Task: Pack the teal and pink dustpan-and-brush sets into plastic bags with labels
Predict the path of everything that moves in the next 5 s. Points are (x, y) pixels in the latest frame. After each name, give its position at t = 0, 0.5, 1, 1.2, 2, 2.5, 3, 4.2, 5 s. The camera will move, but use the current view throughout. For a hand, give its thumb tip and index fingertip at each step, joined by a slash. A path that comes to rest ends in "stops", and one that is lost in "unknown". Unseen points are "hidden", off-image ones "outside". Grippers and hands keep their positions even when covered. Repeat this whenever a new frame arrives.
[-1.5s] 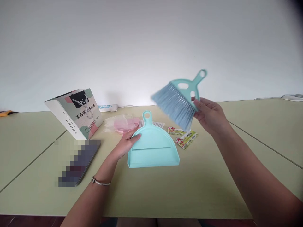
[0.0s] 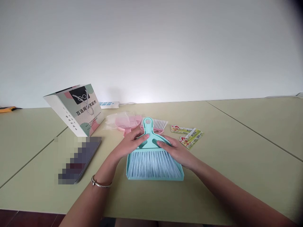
teal dustpan: (154, 157) (152, 161) (151, 138) (148, 134) (154, 135) (152, 130) (157, 135) (158, 138) (152, 141)
teal brush with blue bristles: (152, 152) (151, 155) (149, 135) (147, 131) (152, 133) (148, 127) (153, 131) (154, 136) (148, 137)
colorful paper label: (192, 138) (192, 138) (192, 138) (191, 139) (161, 149) (154, 136) (158, 141) (165, 139) (164, 144)
clear plastic bag: (120, 119) (120, 119) (120, 119) (120, 119) (120, 119) (120, 119) (120, 119) (122, 116) (140, 128)
left hand: (149, 137)/(152, 136) (151, 135)/(149, 142) (143, 130)/(143, 128) (139, 125)/(139, 124) (147, 128)/(145, 127) (151, 133)/(142, 123) (155, 136)/(149, 127) (137, 133)/(134, 120) (135, 160)/(149, 146)
right hand: (156, 141)/(151, 136) (155, 142)/(150, 139) (184, 125)/(186, 124) (195, 136)/(204, 133) (162, 139)/(168, 139) (167, 131)/(176, 125) (162, 134)/(161, 132) (163, 137)/(161, 134) (160, 139)/(156, 136)

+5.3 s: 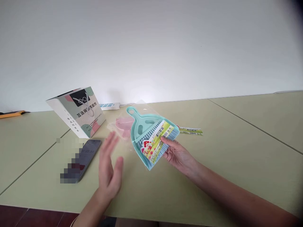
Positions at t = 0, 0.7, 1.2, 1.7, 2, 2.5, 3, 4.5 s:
teal dustpan: (151, 136) (152, 138) (147, 152) (168, 177) (170, 185) (170, 189) (167, 188) (165, 185)
teal brush with blue bristles: (148, 133) (149, 134) (145, 147) (166, 170) (168, 175) (168, 179) (166, 179) (163, 177)
colorful paper label: (158, 141) (155, 144) (148, 157) (168, 179) (168, 184) (168, 187) (167, 191) (165, 188)
clear plastic bag: (141, 124) (144, 125) (142, 140) (165, 168) (168, 180) (170, 193) (168, 193) (165, 184)
left hand: (122, 154)/(119, 137) (148, 147)/(143, 142) (140, 156)/(139, 151) (151, 194)/(136, 159) (149, 198)/(138, 165) (152, 224)/(147, 191) outside (143, 201)/(136, 212)
right hand: (160, 138)/(157, 134) (161, 135)/(160, 136) (156, 144)/(155, 143) (180, 166)/(179, 162) (203, 213)/(182, 173) (207, 207)/(205, 178) outside/(198, 215) (193, 194)/(201, 195)

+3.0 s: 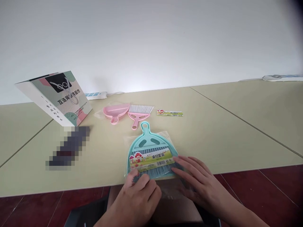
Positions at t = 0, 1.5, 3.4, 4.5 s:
teal dustpan: (151, 157) (150, 154) (205, 120) (205, 120)
teal brush with blue bristles: (151, 151) (148, 149) (203, 117) (203, 117)
pink dustpan: (116, 112) (116, 112) (107, 101) (154, 134)
colorful paper label: (151, 160) (150, 157) (204, 121) (204, 121)
clear plastic bag: (151, 159) (149, 153) (203, 119) (203, 119)
left hand: (154, 188)/(155, 191) (131, 169)/(126, 179) (85, 103)/(78, 97) (136, 124)/(134, 125)
right hand: (181, 182)/(174, 171) (171, 158)/(177, 158) (235, 122)/(247, 115) (160, 123)/(155, 122)

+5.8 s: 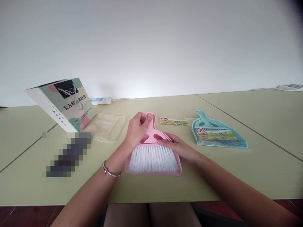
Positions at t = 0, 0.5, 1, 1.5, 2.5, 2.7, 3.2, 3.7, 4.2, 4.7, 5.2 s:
pink dustpan: (153, 153) (152, 155) (149, 158) (148, 158) (143, 143) (142, 142) (142, 141) (143, 140) (145, 139) (152, 132) (157, 134)
pink brush with white bristles: (152, 147) (151, 148) (148, 152) (147, 152) (141, 140) (141, 139) (140, 138) (140, 136) (143, 134) (149, 129) (154, 130)
colorful paper label: (174, 122) (174, 122) (174, 122) (174, 122) (175, 123) (171, 122) (170, 122) (149, 143) (143, 142) (150, 132) (159, 134)
left hand: (152, 116)/(148, 121) (153, 130)/(144, 138) (151, 127)/(148, 135) (149, 127)/(148, 134) (140, 131)/(140, 129) (141, 131)/(139, 128) (139, 130)/(138, 127) (138, 125)/(138, 129) (141, 140)/(139, 125) (149, 132)/(140, 123) (113, 130)/(108, 126)
right hand: (157, 141)/(152, 138) (157, 138)/(156, 146) (153, 142)/(151, 147) (152, 142)/(151, 146) (176, 128)/(178, 123) (173, 126)/(173, 122) (169, 126)/(169, 122) (150, 136)/(157, 140) (146, 137)/(151, 128) (153, 132)/(152, 128) (162, 133)/(160, 126)

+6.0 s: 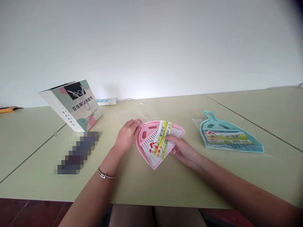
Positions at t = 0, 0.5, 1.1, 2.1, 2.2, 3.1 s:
pink dustpan: (157, 141) (156, 141) (159, 133) (160, 131) (160, 132) (157, 141)
pink brush with white bristles: (153, 137) (152, 138) (155, 129) (157, 128) (157, 128) (154, 138)
colorful paper label: (160, 140) (158, 144) (164, 138) (162, 131) (161, 132) (158, 144)
clear plastic bag: (135, 117) (147, 122) (150, 120) (149, 125) (150, 125) (151, 138)
left hand: (139, 127)/(141, 129) (151, 135)/(156, 133) (149, 123)/(153, 123) (157, 142)/(157, 132) (157, 142)/(157, 132) (149, 159)/(146, 143)
right hand: (163, 137)/(160, 131) (161, 139)/(158, 133) (165, 135)/(164, 128) (175, 123)/(173, 123) (173, 124)/(169, 123) (172, 146)/(170, 142)

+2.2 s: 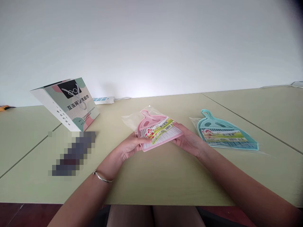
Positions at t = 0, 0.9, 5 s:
pink dustpan: (158, 131) (155, 140) (156, 226)
pink brush with white bristles: (155, 127) (153, 137) (156, 219)
colorful paper label: (160, 131) (156, 143) outside
clear plastic bag: (148, 124) (149, 138) (156, 214)
left hand: (155, 141)/(155, 131) (147, 159)/(144, 142) unknown
right hand: (171, 123)/(167, 122) (170, 145)/(168, 141) (182, 186)/(178, 181)

